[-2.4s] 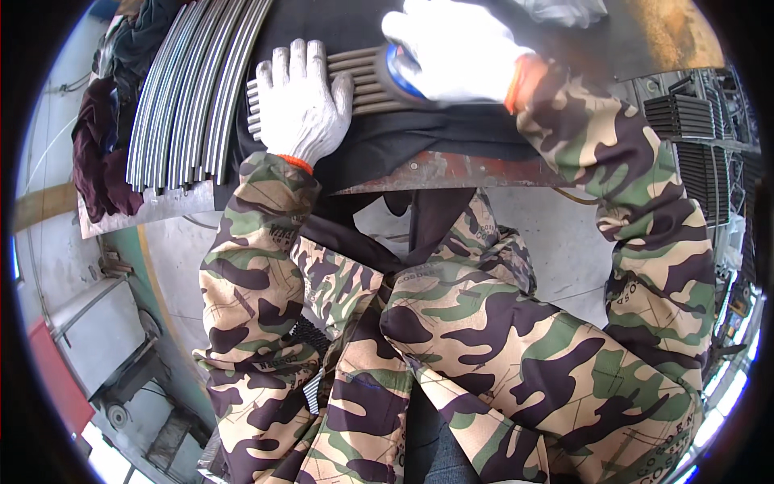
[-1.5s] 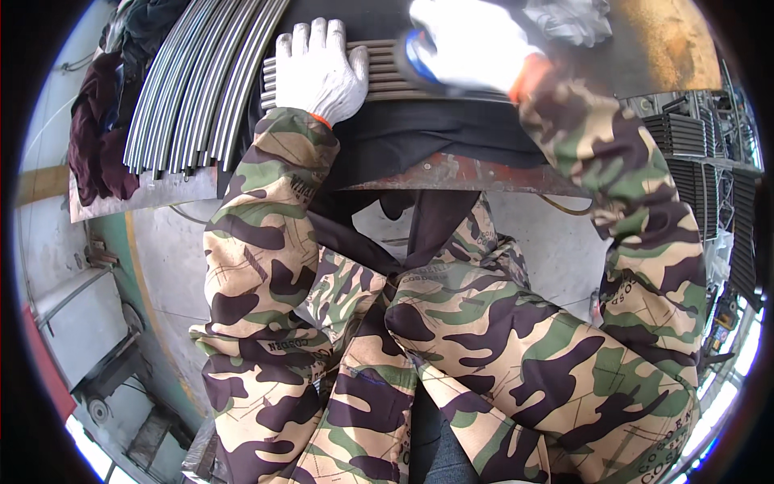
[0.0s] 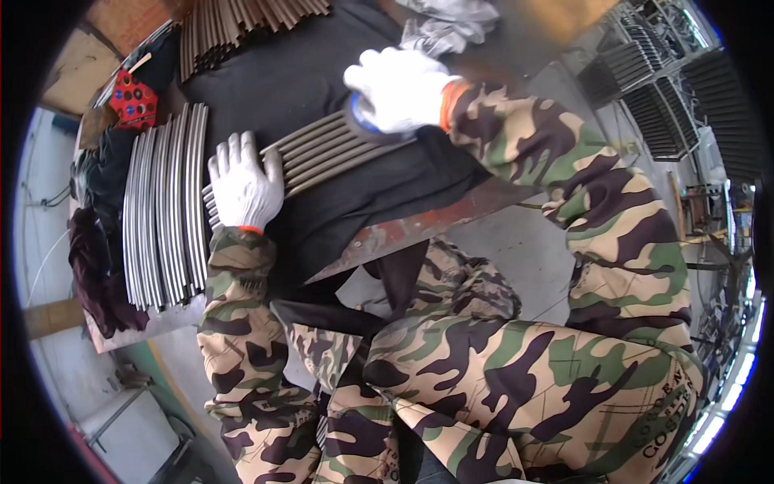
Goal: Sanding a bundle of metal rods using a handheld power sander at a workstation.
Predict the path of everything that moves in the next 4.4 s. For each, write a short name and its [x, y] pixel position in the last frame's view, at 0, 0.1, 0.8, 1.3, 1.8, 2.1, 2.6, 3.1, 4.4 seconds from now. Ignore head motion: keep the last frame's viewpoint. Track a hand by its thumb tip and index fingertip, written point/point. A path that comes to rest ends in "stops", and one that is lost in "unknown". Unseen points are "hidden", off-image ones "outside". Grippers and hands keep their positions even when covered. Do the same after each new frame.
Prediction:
blue handheld power sander: [369, 114] [362, 128] [361, 130] [366, 112] [354, 116] [340, 126] [343, 117] [342, 122] [328, 133]
bundle of dull metal rods: [312, 152] [305, 158] [303, 158] [306, 163] [299, 154] [303, 164] [316, 160] [320, 177] [324, 161]
left hand: [267, 153]/[246, 134] [263, 155]/[242, 137] [264, 153]/[242, 136] [266, 155]/[246, 141] [263, 142]/[235, 128] [267, 146]/[238, 137] [284, 155]/[252, 137] [292, 171]/[260, 152] [280, 151]/[253, 134]
right hand: [364, 106]/[360, 89] [359, 116]/[353, 100] [357, 113]/[351, 94] [359, 101]/[359, 83] [344, 107]/[339, 88] [327, 118]/[320, 97] [334, 113]/[325, 94] [334, 119]/[326, 100] [315, 129]/[309, 110]

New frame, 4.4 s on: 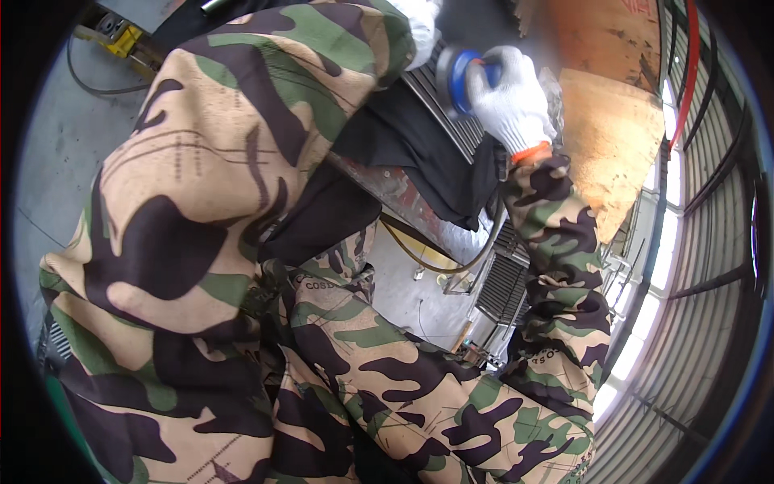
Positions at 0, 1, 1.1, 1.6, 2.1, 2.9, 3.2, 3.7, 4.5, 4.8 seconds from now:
blue handheld power sander: [464, 82] [465, 93] [457, 92] [485, 98] [483, 121] [479, 117] [472, 122] [453, 93] [448, 68] [442, 65]
bundle of dull metal rods: [424, 80] [425, 79] [417, 77] [430, 70] [421, 69] [414, 65] [404, 63] [401, 50] [360, 43] [362, 33]
left hand: [428, 29]/outside [439, 25]/outside [436, 20]/outside [439, 20]/outside [434, 19]/outside [414, 21]/outside [390, 18]/outside outside outside outside
right hand: [470, 70]/[485, 59] [476, 77]/[490, 65] [472, 71]/[486, 60] [490, 84]/[504, 75] [492, 109]/[504, 102] [495, 108]/[507, 105] [484, 116]/[496, 107] [470, 83]/[480, 72] [448, 62]/[453, 47] [432, 52]/[443, 35]

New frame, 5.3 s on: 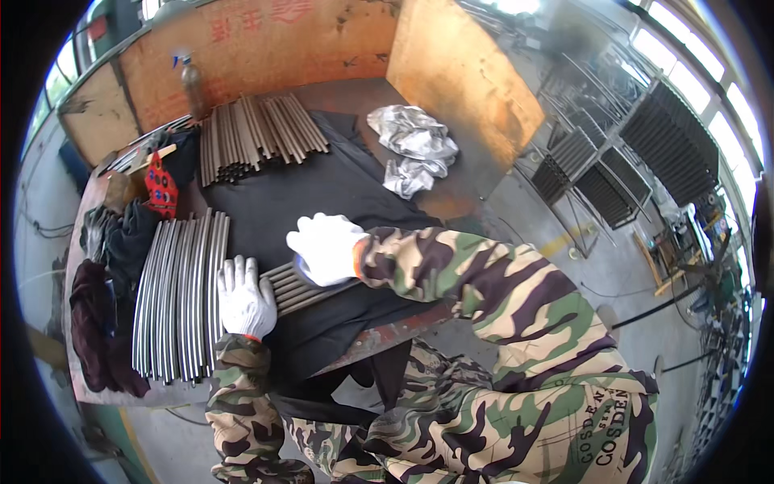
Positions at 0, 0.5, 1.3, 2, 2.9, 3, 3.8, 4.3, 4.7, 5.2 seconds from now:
blue handheld power sander: [310, 264] [311, 257] [310, 264] [311, 256] [314, 258] [312, 257] [314, 256] [317, 252] [319, 255] [325, 247]
bundle of dull metal rods: [294, 287] [292, 272] [290, 274] [297, 274] [297, 267] [297, 266] [297, 260] stops
left hand: [262, 280]/[248, 260] [260, 259]/[248, 246] [267, 258]/[258, 247] [275, 260]/[269, 245] [269, 245]/[260, 237] [269, 244]/[260, 238] [267, 233]/[260, 233] [266, 234]/[258, 232] [275, 245]/[267, 238] [263, 231]/[257, 232]
right hand: [309, 264]/[302, 248] [312, 266]/[306, 238] [310, 263]/[299, 237] [310, 259]/[306, 228] [312, 258]/[308, 231] [311, 256]/[307, 229] [307, 254]/[306, 224] [309, 248]/[307, 219] [312, 249]/[310, 222] [310, 240]/[307, 211]

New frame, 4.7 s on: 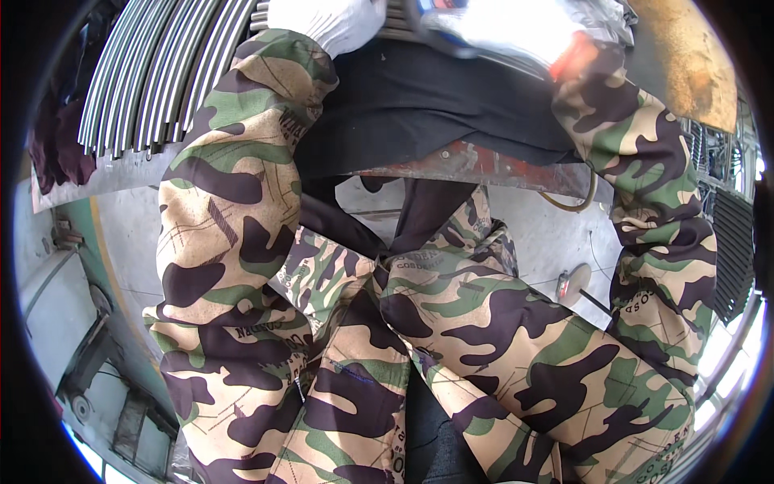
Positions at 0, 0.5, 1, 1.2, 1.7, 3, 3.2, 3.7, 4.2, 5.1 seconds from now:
blue handheld power sander: [443, 17] [459, 13] [454, 14] [466, 13] [489, 9] [491, 10] outside [441, 7] [418, 11] outside
bundle of dull metal rods: [397, 18] [401, 14] [399, 12] [406, 12] [411, 7] [401, 9] [400, 14] [379, 14] [368, 18] [378, 25]
left hand: outside outside outside outside outside outside outside outside outside [339, 4]/outside
right hand: [440, 4]/outside outside outside [461, 1]/outside outside [497, 8]/outside [485, 4]/outside [442, 10]/outside [417, 16]/outside [432, 1]/outside

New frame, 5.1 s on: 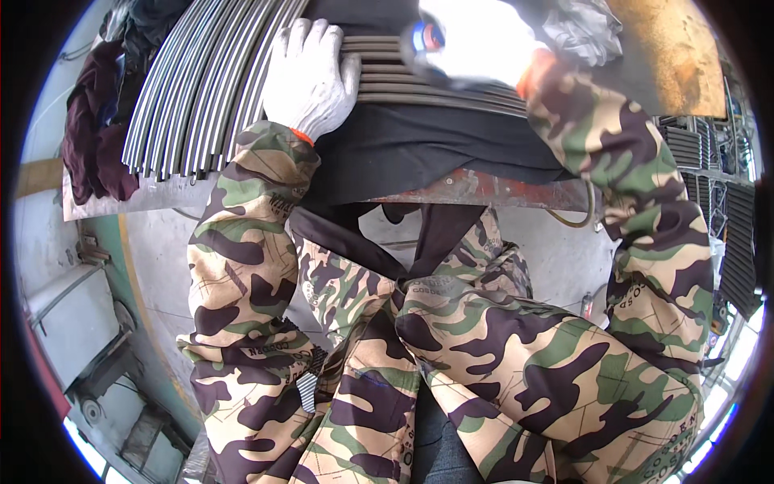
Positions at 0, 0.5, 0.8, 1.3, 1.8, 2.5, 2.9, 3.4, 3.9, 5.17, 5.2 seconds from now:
blue handheld power sander: [428, 42] [411, 37] [421, 34] [425, 55] [420, 42] [433, 52] [425, 33] [443, 47] [421, 29] [469, 36] [470, 37]
bundle of dull metal rods: [385, 70] [387, 75] [393, 76] [389, 80] [389, 76] [393, 75] [398, 75] [399, 73] [399, 73] [408, 69] [408, 70]
right hand: [426, 47]/[439, 15] [411, 39]/[423, 8] [421, 37]/[433, 8] [424, 52]/[433, 19] [421, 46]/[431, 16] [429, 47]/[442, 18] [429, 35]/[439, 9] [451, 40]/[454, 15] [426, 19]/outside [470, 28]/[483, 6] [470, 35]/[483, 11]

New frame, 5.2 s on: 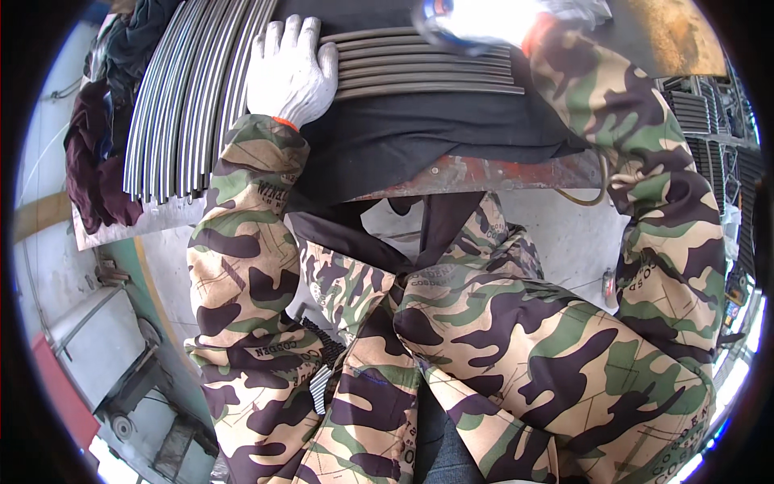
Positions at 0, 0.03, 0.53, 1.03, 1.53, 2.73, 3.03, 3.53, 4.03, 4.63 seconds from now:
blue handheld power sander: [441, 19] [442, 20] [466, 22] [465, 42] [422, 39] [392, 28] [395, 24] [399, 37] [399, 31] [390, 23]
bundle of dull metal rods: [387, 62] [387, 63] [388, 58] [391, 63] [379, 70] [367, 61] [369, 60] [369, 58] [367, 69] [370, 71]
left hand: [328, 44]/[314, 18] [328, 44]/[314, 18] [316, 41]/[305, 14] [317, 53]/[306, 25] [325, 61]/[312, 30] [315, 33]/[292, 17] [315, 36]/[291, 20] [326, 33]/[300, 14] [324, 54]/[296, 28] [325, 57]/[302, 31]
right hand: [440, 11]/outside [441, 18]/outside [465, 23]/outside [461, 40]/[470, 13] [425, 41]/[433, 11] [382, 42]/[381, 0] [385, 38]/outside [391, 51]/[387, 7] [387, 43]/[387, 1] [379, 32]/outside

